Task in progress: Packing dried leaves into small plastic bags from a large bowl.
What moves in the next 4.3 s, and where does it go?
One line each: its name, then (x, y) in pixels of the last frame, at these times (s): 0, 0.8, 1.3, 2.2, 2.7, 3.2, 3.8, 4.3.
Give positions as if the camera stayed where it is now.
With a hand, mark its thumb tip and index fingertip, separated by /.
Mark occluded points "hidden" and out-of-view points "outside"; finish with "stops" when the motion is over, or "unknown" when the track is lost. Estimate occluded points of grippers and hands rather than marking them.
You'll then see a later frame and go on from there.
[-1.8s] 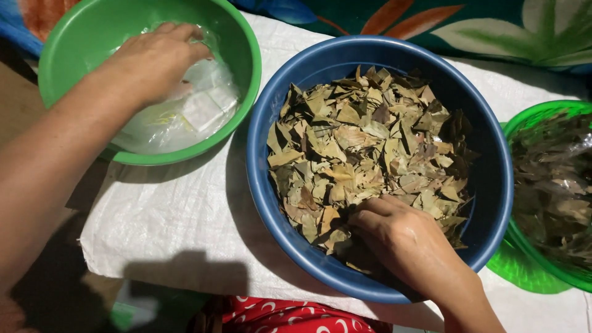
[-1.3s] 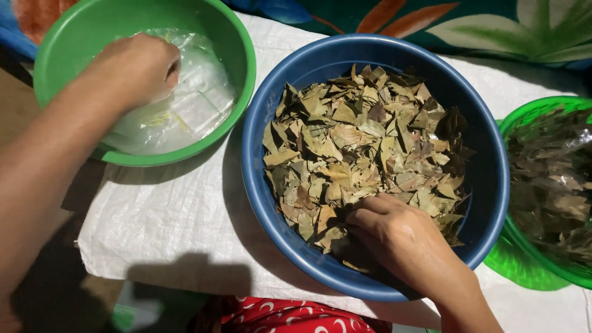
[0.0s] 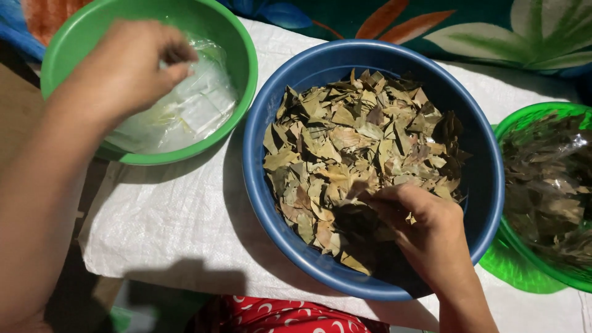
small clear plastic bag: hidden (190, 51) (366, 204) (368, 203) (396, 185) (378, 192) (372, 204) (382, 211)
left hand: (190, 71)/(196, 60) (179, 50)/(193, 63) (354, 201)/(342, 206) (366, 200)/(374, 164) (388, 183)/(390, 178) (373, 191)/(381, 163) (375, 186)/(366, 192) (394, 209)/(388, 200)
right hand: (379, 211)/(372, 200) (380, 205)/(379, 196) (391, 196)/(402, 178) (376, 191)/(377, 192) (431, 187)/(413, 183) (393, 189)/(400, 189) (384, 192)/(391, 199) (396, 189)/(399, 209)

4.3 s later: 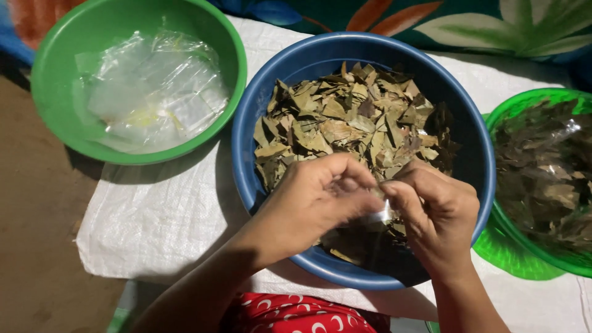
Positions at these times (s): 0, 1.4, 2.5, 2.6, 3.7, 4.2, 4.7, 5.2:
small clear plastic bag: (372, 205) (346, 183) (352, 178) (354, 181) (354, 188) (327, 162) (341, 160) (342, 156)
olive dried leaf piece: hidden (363, 169) (362, 176) (365, 178) (356, 182) (329, 153) (339, 151) (338, 147)
tan dried leaf piece: hidden hidden hidden hidden hidden hidden (381, 143) (388, 131)
left hand: (383, 203)/(377, 194) (356, 186)/(361, 163) (344, 187)/(339, 155) (345, 190)/(339, 151) (351, 199)/(359, 161) (324, 175)/(322, 153) (323, 160)/(323, 150) (331, 160)/(325, 151)
right hand: (385, 182)/(390, 203) (374, 169)/(378, 179) (382, 185)/(379, 170) (376, 186)/(383, 180) (364, 192)/(382, 177) (331, 181)/(316, 161) (382, 148)/(387, 146) (398, 134)/(400, 125)

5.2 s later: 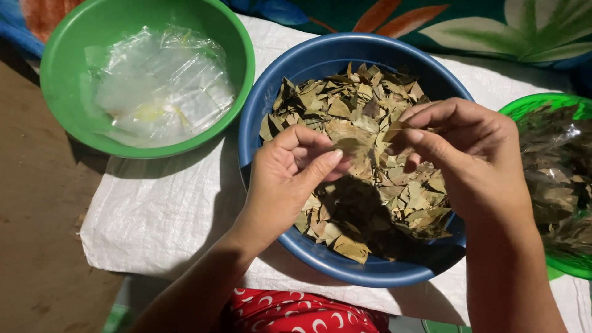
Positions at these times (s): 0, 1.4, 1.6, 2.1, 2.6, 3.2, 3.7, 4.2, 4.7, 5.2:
small clear plastic bag: (350, 155) (353, 174) (348, 181) (347, 195) (354, 225) (334, 181) (338, 187) (351, 183) (358, 197) (360, 198)
tan dried leaf piece: (396, 132) (361, 165) (348, 172) hidden hidden hidden hidden hidden hidden hidden
yellow-green dried leaf piece: hidden hidden hidden hidden hidden hidden (389, 150) (387, 171) (372, 187) (368, 196)
left hand: (339, 160)/(334, 151) (353, 179)/(356, 157) (359, 182)/(363, 157) (359, 203)/(348, 139) (352, 225)/(355, 213) (326, 190)/(337, 170) (344, 181)/(340, 177) (350, 184)/(351, 178) (366, 203)/(366, 181) (370, 210)/(361, 180)
right hand: (406, 135)/(409, 126) (386, 164)/(396, 137) (361, 176)/(373, 168) (350, 218)/(345, 190) (374, 226)/(354, 216) (340, 117)/(341, 102) (399, 163)/(406, 153) (399, 180)/(407, 169) (374, 197)/(379, 188) (393, 198)/(401, 192)

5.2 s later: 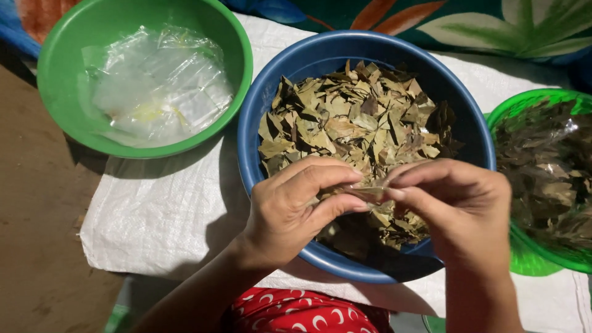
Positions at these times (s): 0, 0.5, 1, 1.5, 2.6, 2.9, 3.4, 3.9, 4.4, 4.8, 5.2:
small clear plastic bag: (357, 194) (361, 183) (337, 164) (332, 163) (354, 190) (357, 190) (360, 188) (328, 180) (336, 170) (348, 180) (352, 185)
dark brown dried leaf piece: hidden hidden hidden hidden hidden hidden hidden hidden (369, 175) (399, 158) (402, 157)
left hand: (366, 206)/(357, 175) (373, 208)/(366, 159) (333, 172)/(336, 159) (341, 179)/(342, 152) (362, 198)/(366, 168) (362, 204)/(366, 172) (365, 200)/(367, 175) (341, 180)/(344, 162) (338, 178)/(345, 142) (346, 187)/(350, 167) (348, 190)/(352, 166)
right hand: (389, 194)/(397, 188) (383, 190)/(387, 137) (375, 163)/(366, 156) (356, 169)/(350, 160) (382, 184)/(403, 177) (368, 196)/(384, 195) (372, 192)/(394, 189) (340, 216)/(331, 199) (373, 181)/(374, 179) (414, 155)/(423, 152) (416, 154)/(427, 153)

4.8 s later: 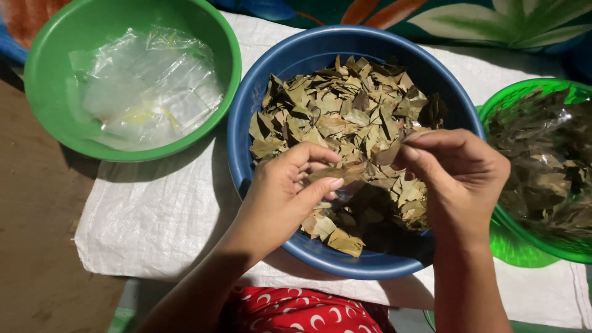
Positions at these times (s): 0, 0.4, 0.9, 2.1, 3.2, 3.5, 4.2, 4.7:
small clear plastic bag: (339, 178) (342, 182) (343, 183) (351, 195) (330, 164) (335, 166) stops
dark brown dried leaf piece: (389, 154) (392, 153) (363, 173) (364, 194) hidden hidden hidden hidden
pale dried leaf piece: hidden hidden hidden hidden (397, 151) (383, 162) (395, 159) (378, 155)
left hand: (337, 184)/(340, 164) (339, 187)/(342, 163) (342, 186)/(345, 161) (352, 202)/(352, 182) (332, 176)/(332, 156) (336, 179)/(341, 155) stops
right hand: (404, 150)/(413, 147) (406, 149)/(416, 148) (376, 168)/(380, 165) (356, 186)/(361, 193) (391, 166)/(397, 166) (383, 163)/(393, 153) (396, 158)/(383, 146) (391, 165)/(384, 135)

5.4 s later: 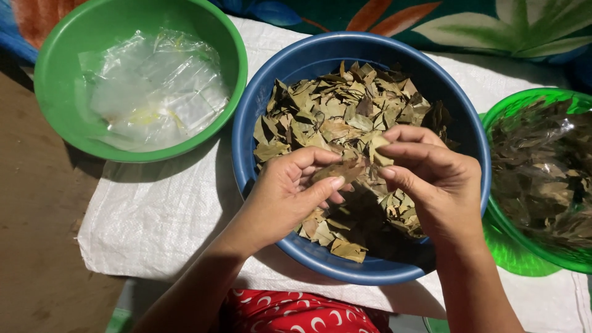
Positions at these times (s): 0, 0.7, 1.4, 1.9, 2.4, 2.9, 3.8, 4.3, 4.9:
small clear plastic bag: (339, 173) (342, 180) (341, 189) (347, 187) (349, 196) (343, 190) (340, 190) (331, 181) (339, 177)
pale dried leaf piece: (378, 151) (379, 147) (362, 184) (349, 189) hidden hidden hidden hidden hidden
left hand: (341, 185)/(348, 164) (338, 180)/(347, 169) (347, 190)/(351, 176) (338, 176)/(346, 181) (351, 200)/(359, 179) (347, 193)/(354, 173) (347, 196)/(355, 169) (335, 179)/(340, 173) (341, 191)/(341, 164)
right hand: (382, 174)/(385, 152) (394, 157)/(391, 140) (365, 185)/(380, 177) (382, 174)/(397, 169) (360, 181)/(372, 177) (367, 183)/(364, 175) (360, 184)/(352, 185) (393, 197)/(367, 180) (378, 174)/(387, 170)

